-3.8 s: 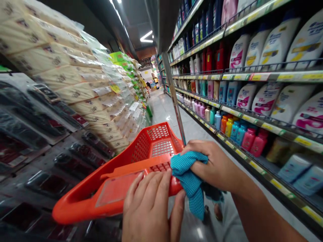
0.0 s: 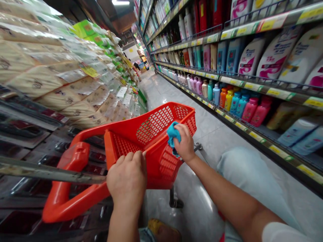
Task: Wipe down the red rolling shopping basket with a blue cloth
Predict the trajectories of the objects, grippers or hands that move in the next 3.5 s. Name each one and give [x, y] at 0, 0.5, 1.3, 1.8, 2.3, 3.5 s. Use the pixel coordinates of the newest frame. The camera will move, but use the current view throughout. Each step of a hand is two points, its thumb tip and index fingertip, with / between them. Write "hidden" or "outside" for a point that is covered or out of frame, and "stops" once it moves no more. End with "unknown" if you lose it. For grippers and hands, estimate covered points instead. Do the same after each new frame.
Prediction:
red rolling shopping basket: [141, 148] [140, 149] [141, 148] [141, 149] [142, 150] [146, 154]
blue cloth: [174, 136] [178, 150] [176, 168] [191, 133] [192, 134] [214, 132]
left hand: [142, 156]/[140, 162] [141, 156]/[139, 164] [139, 158]/[135, 165] [140, 161]/[134, 165] [168, 134]/[164, 141] [173, 157]/[168, 161]
right hand: [174, 138]/[171, 129] [179, 152]/[178, 145] [180, 165]/[179, 159] [194, 132]/[193, 126] [194, 131]/[193, 127] [216, 125]/[214, 122]

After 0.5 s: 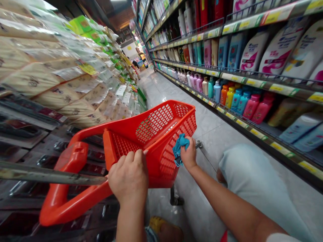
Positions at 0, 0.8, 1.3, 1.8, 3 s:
red rolling shopping basket: [141, 147] [142, 146] [142, 147] [143, 148] [148, 152]
blue cloth: [180, 148] [177, 166] [192, 131] [194, 132] [216, 130]
left hand: [142, 154]/[140, 162] [140, 156]/[136, 163] [141, 159]/[135, 163] [170, 132]/[165, 139] [175, 155]/[170, 159]
right hand: [181, 150]/[179, 143] [181, 164]/[180, 158] [196, 130]/[195, 124] [196, 129]/[194, 125] [218, 123]/[216, 120]

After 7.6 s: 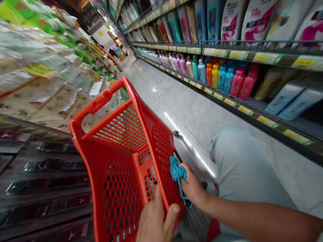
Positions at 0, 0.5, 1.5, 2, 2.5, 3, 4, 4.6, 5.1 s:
red rolling shopping basket: [132, 161] [132, 159] [134, 158] [133, 152] [132, 149] [130, 145] [127, 167] [133, 167] [124, 171]
blue cloth: [177, 173] [181, 169] [166, 145] [156, 131] [153, 117] [149, 108] [148, 134] [124, 105] [89, 141]
left hand: [168, 205]/[163, 187] [170, 198]/[164, 185] [176, 196]/[170, 183] [158, 151]/[147, 137] [157, 145]/[144, 134] [157, 146]/[146, 135] [143, 154]/[150, 145] [100, 179]/[92, 167] [104, 184]/[90, 176]
right hand: [178, 177]/[174, 170] [181, 164]/[175, 162] [165, 140]/[161, 132] [160, 138]/[153, 128] [157, 122]/[149, 116] [154, 115]/[149, 107] [155, 138]/[144, 140] [124, 107]/[123, 108] [99, 148]/[85, 148]

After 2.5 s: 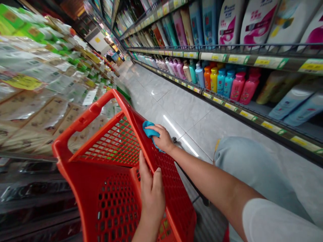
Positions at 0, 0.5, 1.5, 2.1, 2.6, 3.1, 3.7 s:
red rolling shopping basket: [126, 175] [124, 170] [121, 197] [129, 192] [119, 199] [121, 205] [118, 204]
blue cloth: [150, 130] [147, 120] [145, 155] [118, 120] [79, 161] [128, 161] [98, 166]
left hand: [155, 168]/[140, 153] [156, 169]/[143, 154] [139, 185]/[147, 169] [91, 209]/[81, 194] [96, 215]/[80, 205] [99, 213]/[82, 203] [97, 216]/[83, 204]
right hand: [156, 135]/[146, 129] [152, 127]/[146, 118] [153, 159]/[141, 163] [118, 123]/[117, 123] [91, 168]/[75, 169] [129, 166]/[126, 165] [104, 171]/[97, 170]

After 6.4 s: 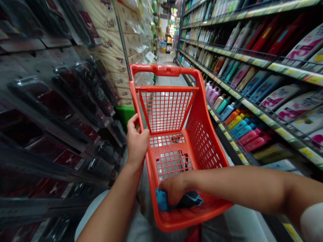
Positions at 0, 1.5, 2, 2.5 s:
red rolling shopping basket: [174, 141] [187, 137] [194, 127] [185, 125]
blue cloth: [169, 200] [209, 162] [236, 102] [260, 99]
right hand: [173, 210]/[171, 209] [215, 158]/[209, 156] [245, 103]/[243, 95] [272, 89]/[263, 89]

